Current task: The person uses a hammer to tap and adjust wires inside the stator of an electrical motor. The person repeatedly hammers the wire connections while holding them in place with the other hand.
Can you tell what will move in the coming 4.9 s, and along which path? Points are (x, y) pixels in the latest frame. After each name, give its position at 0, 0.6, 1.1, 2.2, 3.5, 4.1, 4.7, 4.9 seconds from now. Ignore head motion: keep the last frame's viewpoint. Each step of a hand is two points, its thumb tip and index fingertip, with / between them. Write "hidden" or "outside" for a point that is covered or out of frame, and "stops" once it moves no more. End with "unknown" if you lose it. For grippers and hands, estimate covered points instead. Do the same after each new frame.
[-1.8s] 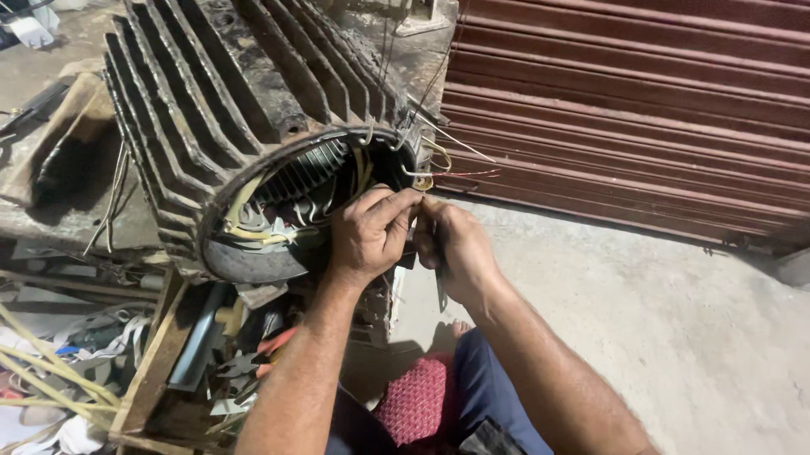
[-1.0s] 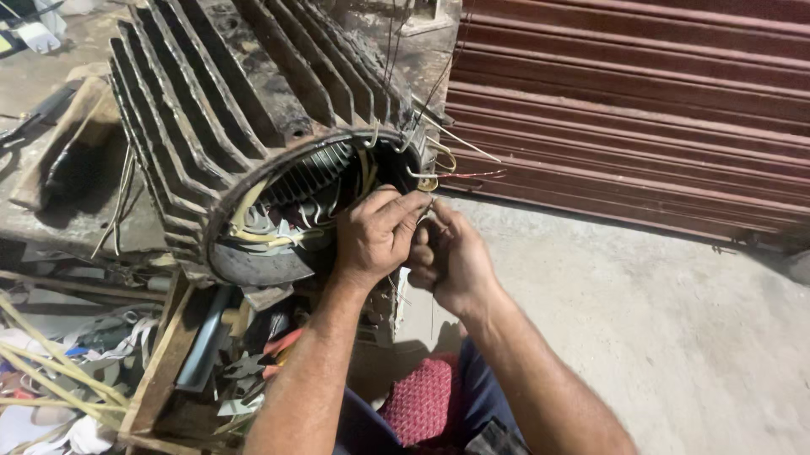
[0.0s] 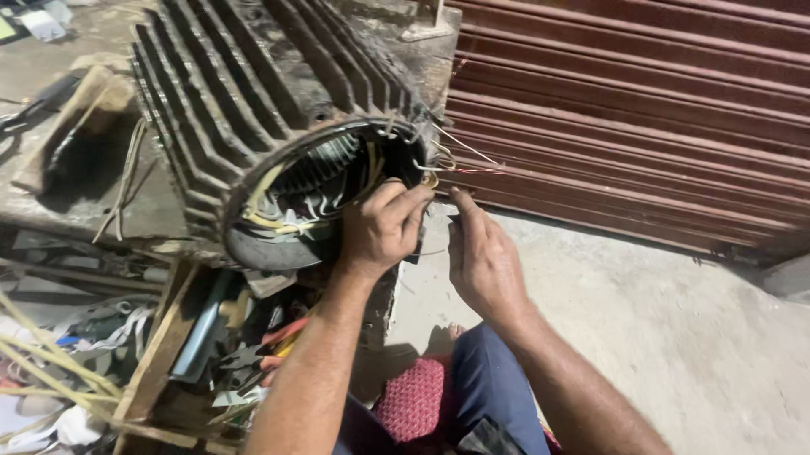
black-handled knife: (456, 240) (459, 250) (545, 249) (442, 214) (446, 269) (471, 271) (493, 272) (477, 302)
thin scraped lead wire: (439, 195) (438, 194) (457, 203) (439, 192) (432, 207) (453, 211) (446, 216) (451, 221)
left hand: (422, 196)/(429, 189) (428, 202)/(433, 189) (427, 201)/(428, 194) (405, 208)/(428, 192) (422, 203)/(421, 193) (427, 202)/(433, 192) (419, 205)/(430, 198) (418, 206)/(425, 199)
right hand: (455, 227)/(459, 193) (455, 204)/(461, 195) (532, 232)/(527, 225) (437, 215)/(466, 206) (454, 216)/(434, 260) (501, 227)/(513, 234) (478, 254)/(497, 256) (475, 272)/(469, 299)

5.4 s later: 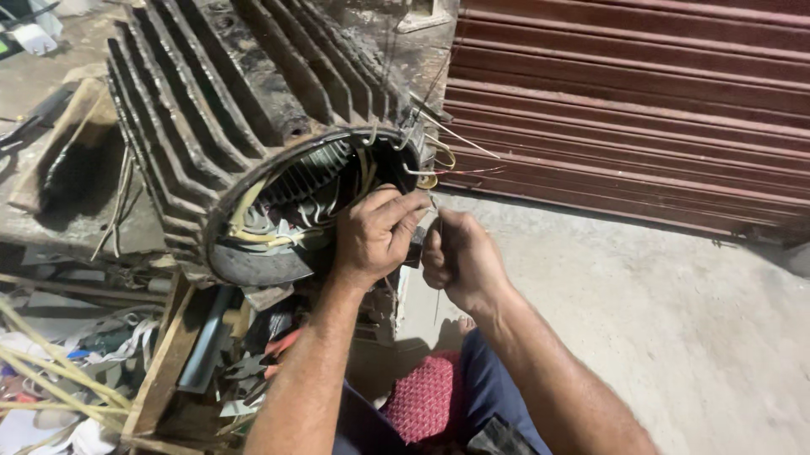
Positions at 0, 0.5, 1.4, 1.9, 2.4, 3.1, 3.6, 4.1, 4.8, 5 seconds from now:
black-handled knife: (439, 257) (467, 261) (522, 268) (498, 266) (598, 354) (570, 382) (524, 303) (553, 290) (600, 268) (595, 322)
thin scraped lead wire: (434, 206) (438, 210) (444, 217) (430, 211) (447, 230) (332, 184) hidden hidden hidden hidden
left hand: (420, 205)/(424, 197) (421, 203)/(425, 195) (416, 206)/(426, 199) (411, 204)/(424, 198) (417, 206)/(410, 192) (364, 192)/(377, 189) (406, 199)/(404, 195) (401, 198)/(400, 184) (411, 213)/(416, 200) (408, 214)/(419, 194)
right hand: (450, 212)/(444, 245) (452, 223)/(475, 208) (473, 234)/(473, 233) (437, 223)/(435, 231) (571, 306)/(554, 296) (553, 343)/(543, 329) (509, 289)/(504, 263) (435, 207)/(405, 168) (579, 242)/(576, 227) (565, 288)/(559, 268)

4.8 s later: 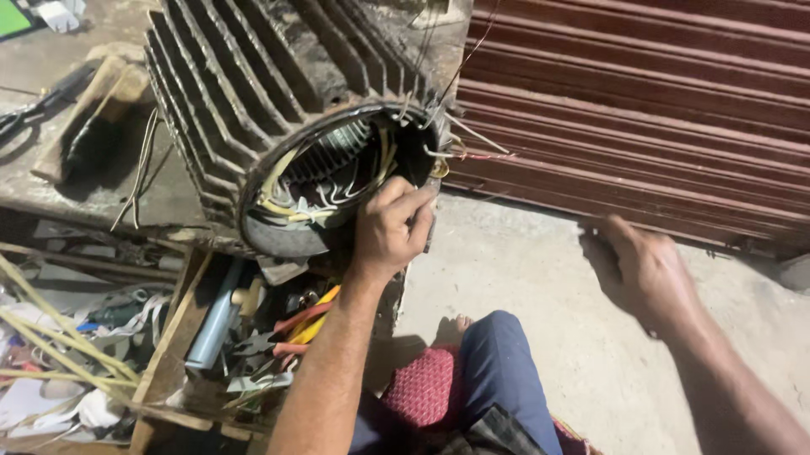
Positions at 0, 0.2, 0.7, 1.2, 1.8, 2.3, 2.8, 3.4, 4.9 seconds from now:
black-handled knife: (605, 265) (597, 319) (564, 319) (487, 176) (496, 168) (539, 201) (592, 259) (503, 235) (539, 170)
twisted copper wire with white sleeve: (466, 155) (466, 155) (466, 155) (462, 138) (468, 135) (459, 140) (478, 158) (454, 143) (456, 177)
left hand: (428, 203)/(433, 190) (424, 204)/(436, 185) (428, 169)/(425, 139) (423, 143)/(437, 126) (424, 135)/(441, 123) (421, 146)/(443, 130) (427, 140)/(446, 132) (427, 143)/(446, 133) (413, 141)/(437, 133)
right hand: (586, 240)/(584, 226) (570, 285)/(564, 266) (532, 275)/(522, 250) (480, 163)/(474, 132) (486, 160)/(487, 159) (473, 162)/(451, 146) (528, 230)/(520, 230) (463, 164)/(456, 152) (525, 172)/(523, 153)

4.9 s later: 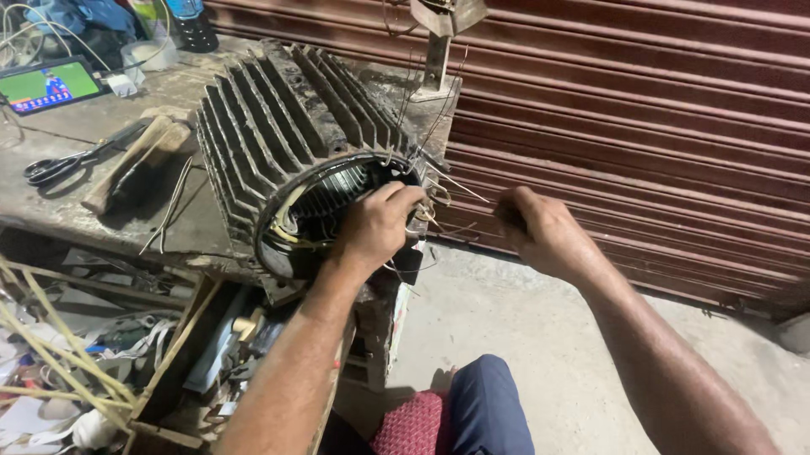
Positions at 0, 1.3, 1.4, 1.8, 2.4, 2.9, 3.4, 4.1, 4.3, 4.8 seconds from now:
black-handled knife: (511, 222) (496, 274) (466, 251) (471, 259) (454, 260) (472, 267) (491, 274) hidden hidden hidden
left hand: (403, 196)/(423, 190) (417, 203)/(426, 197) (418, 201)/(425, 196) (420, 202)/(425, 194) (421, 199)/(428, 193) (411, 198)/(422, 189) stops
right hand: (499, 223)/(497, 209) (468, 267)/(482, 277) (442, 246)/(449, 250) (473, 247)/(474, 266) (458, 220)/(460, 243) (428, 219)/(453, 207) (466, 270)/(472, 280) (494, 233)/(499, 247) (436, 219)/(453, 210) (516, 234)/(511, 227)

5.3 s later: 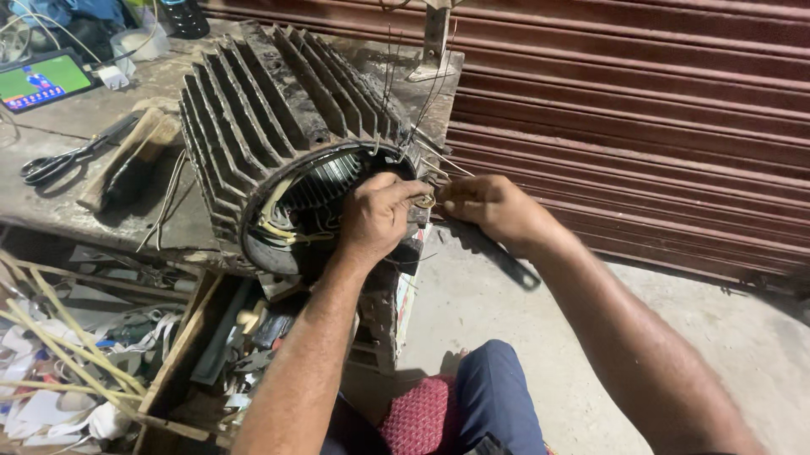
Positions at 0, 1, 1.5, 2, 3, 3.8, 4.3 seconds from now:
black-handled knife: (494, 254) (510, 260) (503, 251) (496, 243) (464, 215) (571, 239) hidden
copper wire with yellow sleeve: (427, 200) (434, 185) (438, 183) (445, 184) (439, 180) (437, 188) (440, 177)
left hand: (408, 191)/(426, 186) (420, 186)/(428, 177) (424, 185)/(429, 177) (430, 183)/(430, 176) (426, 183)/(425, 178) (425, 185)/(429, 179) (422, 180)/(432, 170)
right hand: (445, 206)/(436, 196) (470, 216)/(455, 184) (449, 197)/(452, 187) (489, 206)/(494, 194) (461, 208)/(462, 180) (571, 186)/(564, 179) (461, 189)/(459, 179)

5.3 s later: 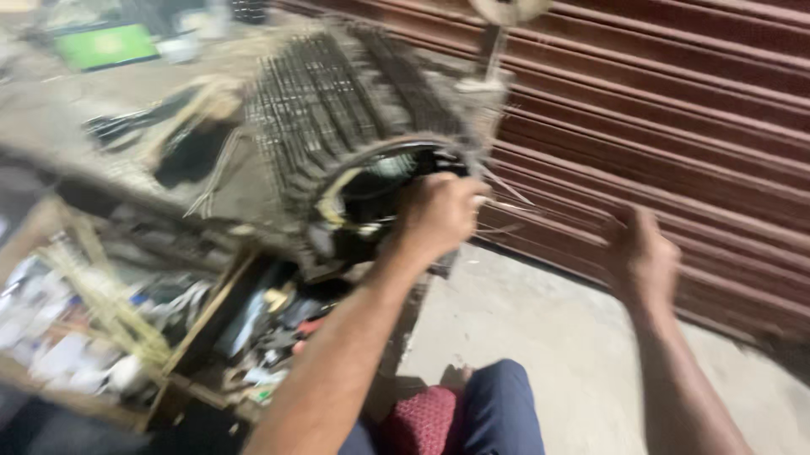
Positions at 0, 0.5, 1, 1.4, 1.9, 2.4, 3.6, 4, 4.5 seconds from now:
black-handled knife: hidden (514, 271) (499, 249) (502, 247) (503, 249) (590, 250) (521, 281) (522, 271) hidden
right hand: (606, 232)/(606, 215) (510, 235)/(499, 241) (504, 197)/(492, 211) (505, 203)/(493, 215) (500, 200)/(489, 211) (599, 215)/(585, 223) (522, 239)/(509, 257) (532, 234)/(520, 254) (489, 218)/(503, 207)

